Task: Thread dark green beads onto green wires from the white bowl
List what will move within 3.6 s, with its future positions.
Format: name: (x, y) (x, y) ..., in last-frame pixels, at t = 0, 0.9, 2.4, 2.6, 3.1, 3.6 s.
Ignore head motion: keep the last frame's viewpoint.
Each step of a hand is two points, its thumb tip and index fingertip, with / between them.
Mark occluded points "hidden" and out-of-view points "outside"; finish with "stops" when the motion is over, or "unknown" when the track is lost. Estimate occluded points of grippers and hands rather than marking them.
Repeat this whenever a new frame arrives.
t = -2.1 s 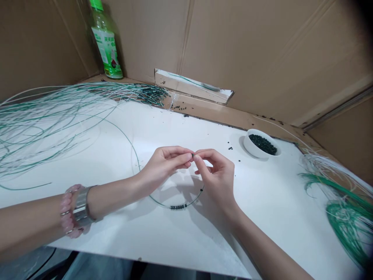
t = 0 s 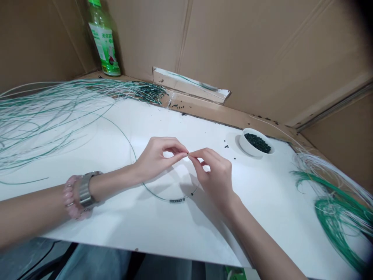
green wire with threaded beads: (164, 200) (162, 201) (186, 192) (184, 192) (170, 198) (168, 198)
left hand: (188, 154)/(188, 157) (189, 151)/(186, 154) (229, 140)/(226, 139) (214, 142)/(207, 140) (193, 151)/(191, 147) (195, 155)/(190, 151)
right hand: (195, 157)/(189, 162) (192, 153)/(189, 155) (216, 139)/(214, 142) (218, 142)/(215, 145) (199, 154)/(197, 155) (198, 157)/(197, 159)

